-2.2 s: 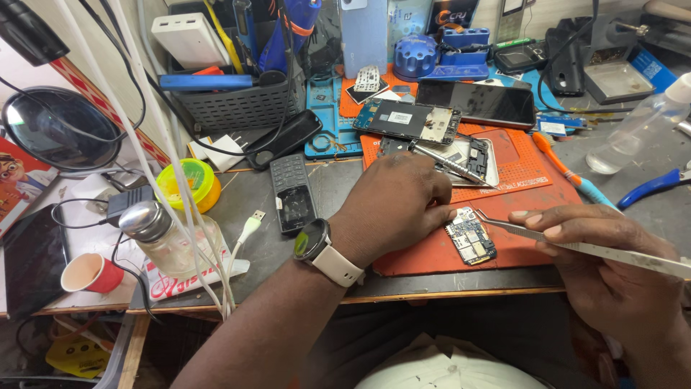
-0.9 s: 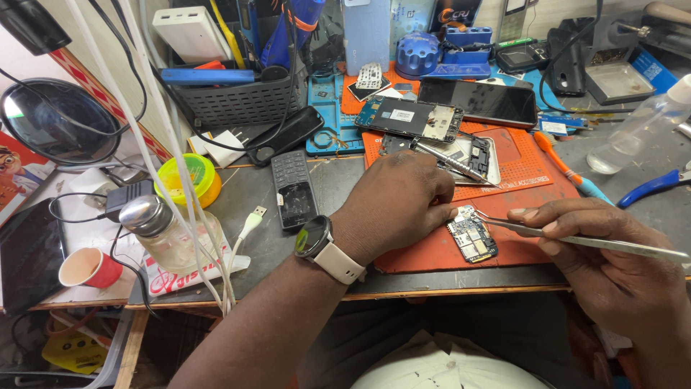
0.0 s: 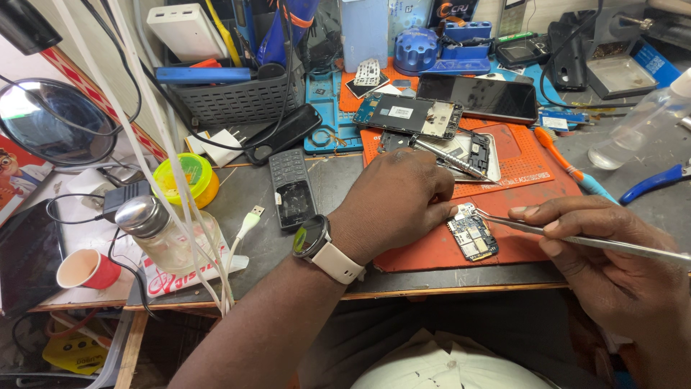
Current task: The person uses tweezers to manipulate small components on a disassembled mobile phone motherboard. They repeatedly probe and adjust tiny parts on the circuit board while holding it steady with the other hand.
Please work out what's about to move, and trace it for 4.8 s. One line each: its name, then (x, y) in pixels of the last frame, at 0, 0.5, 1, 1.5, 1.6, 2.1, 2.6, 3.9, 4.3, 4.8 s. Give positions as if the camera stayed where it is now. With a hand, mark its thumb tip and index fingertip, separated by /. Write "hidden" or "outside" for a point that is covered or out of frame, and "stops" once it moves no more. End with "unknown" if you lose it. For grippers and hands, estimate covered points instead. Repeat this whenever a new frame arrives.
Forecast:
long curved metal tweezers: (585, 241) (593, 235) (592, 235) (592, 226) (593, 226) (594, 227) (587, 233) (581, 239) (583, 219) (576, 199)
left hand: (456, 214)/(442, 200) (462, 217)/(453, 203) (476, 216)/(471, 205) (476, 211)/(467, 200) (475, 211)/(466, 200) (455, 193)/(444, 180) (451, 204)/(439, 190) stops
right hand: (548, 237)/(550, 227) (554, 233)/(560, 224) (550, 231)/(554, 217) (550, 225)/(560, 209) (553, 224)/(563, 209) (554, 221)/(563, 209) (548, 234)/(551, 217) (553, 239)/(546, 221) (555, 227)/(559, 209) (547, 211)/(552, 197)

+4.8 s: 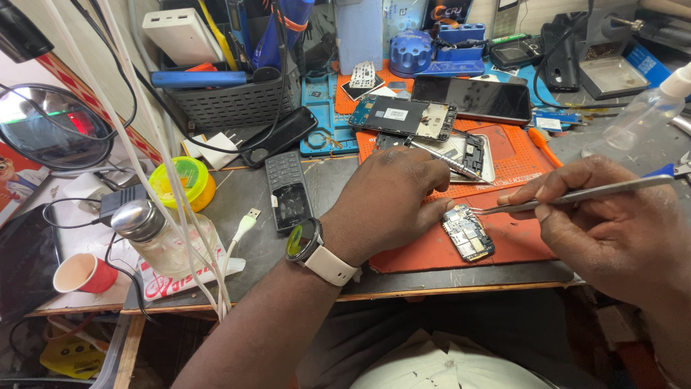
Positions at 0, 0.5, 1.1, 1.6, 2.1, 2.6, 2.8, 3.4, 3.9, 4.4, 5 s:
long curved metal tweezers: (572, 197) (576, 186) (609, 186) (633, 199) (636, 216) (609, 213) (602, 211) (606, 217) (549, 204) (550, 201) (558, 206)
small phone motherboard: (468, 232) (468, 232) (466, 231) (488, 195) (495, 204) (494, 208) (495, 208) (493, 211) (497, 231) (477, 225) (476, 230)
left hand: (450, 208)/(436, 192) (450, 209)/(436, 193) (473, 265)/(449, 205) (472, 200)/(472, 178) (472, 200)/(471, 186) (470, 200)/(467, 195) (474, 195)/(471, 194) (472, 188)/(470, 192) (485, 209)/(481, 217) (465, 200)/(464, 206) (465, 203)/(462, 206)
right hand: (544, 209)/(549, 195) (548, 207)/(550, 192) (592, 188)/(597, 185) (614, 199)/(614, 182) (597, 208)/(599, 188) (563, 210)/(564, 187) (556, 208)/(555, 185) (551, 210)/(552, 186) (545, 204)/(528, 211) (541, 210)/(537, 194) (530, 212)/(544, 188)

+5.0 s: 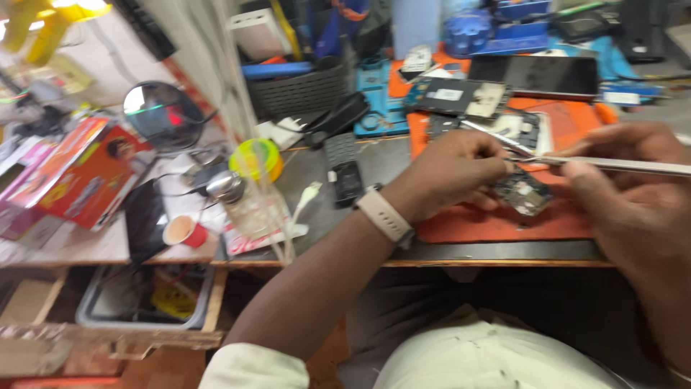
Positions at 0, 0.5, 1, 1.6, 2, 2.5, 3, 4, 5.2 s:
long curved metal tweezers: (615, 164) (650, 172) (653, 168) (651, 170) (648, 176) (645, 183) stops
right hand: (582, 172)/(600, 147) (577, 171)/(596, 146) (578, 169)/(595, 144) (573, 170)/(578, 156) (570, 173)/(570, 160) (565, 180)/(565, 164) (582, 171)/(574, 156) (571, 179)/(585, 154) (578, 175)/(576, 161)

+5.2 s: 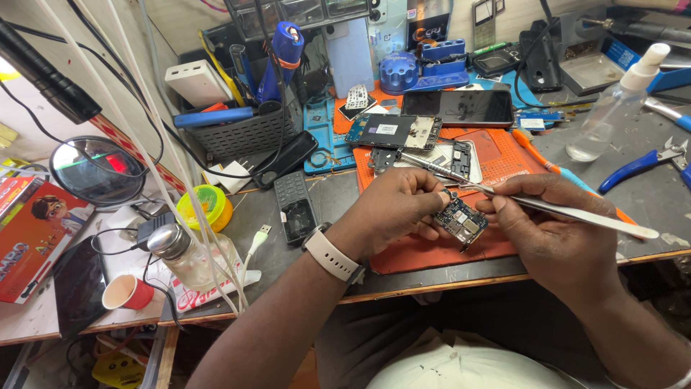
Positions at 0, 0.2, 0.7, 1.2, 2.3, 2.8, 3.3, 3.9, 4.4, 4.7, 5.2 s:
long curved metal tweezers: (557, 209) (565, 202) (568, 192) (543, 207) (535, 210) (544, 205) (566, 221) (573, 221) (579, 218) (578, 212) (580, 211)
small phone motherboard: (460, 220) (462, 220) (462, 222) (467, 227) (467, 223) (473, 217) (467, 219) (464, 226) stops
left hand: (447, 196)/(449, 200) (447, 196)/(449, 199) (452, 196)/(460, 196) (468, 212)/(471, 200) (461, 201)/(462, 198) (456, 199)/(470, 189) (448, 203)/(456, 193) (447, 209)/(452, 192) (454, 204)/(454, 187) stops
right hand: (502, 202)/(499, 190) (507, 196)/(506, 184) (520, 180)/(506, 169) (490, 206)/(491, 179) (482, 217)/(484, 179) (497, 205)/(499, 174) (506, 196)/(500, 181) (500, 211)/(502, 200) (496, 214)/(502, 203) (493, 209)/(500, 197) (485, 210)/(496, 197)

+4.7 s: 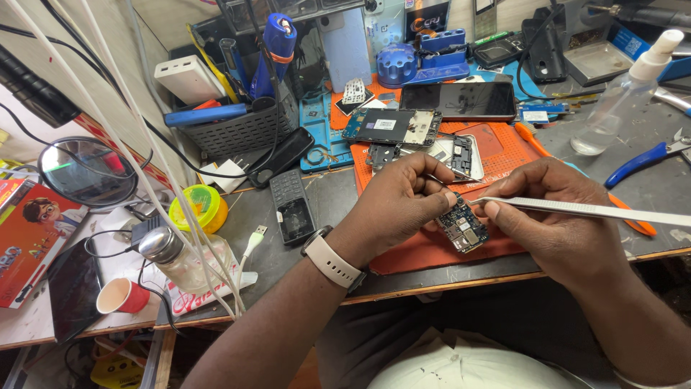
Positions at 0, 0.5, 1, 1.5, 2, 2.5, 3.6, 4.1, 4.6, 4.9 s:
long curved metal tweezers: (583, 210) (585, 209) (585, 210) (588, 217) (587, 208) (586, 206) (584, 210) (574, 210) (544, 212) (547, 212)
right hand: (495, 207)/(502, 194) (486, 208)/(498, 194) (487, 211)/(500, 201) (487, 212)/(500, 204) (490, 205)/(507, 199) (484, 210)/(500, 203) (483, 211)/(498, 204) (484, 211)/(500, 206) (480, 209)/(496, 202) (485, 212)/(498, 206)

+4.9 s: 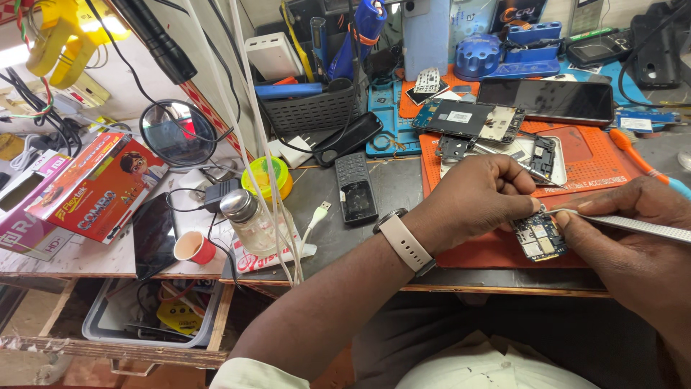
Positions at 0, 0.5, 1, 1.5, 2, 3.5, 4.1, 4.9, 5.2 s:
long curved metal tweezers: (642, 227) (681, 234) (683, 229) (685, 229) (689, 226) (682, 224) (681, 225) (662, 223) (602, 196)
right hand: (565, 218)/(581, 214) (576, 210)/(590, 210) (568, 216)/(585, 211) (567, 216)/(584, 211) (573, 214)/(591, 209) (562, 215)/(574, 207) (560, 216)/(575, 210) (571, 220)/(591, 211) (572, 196)/(569, 194)

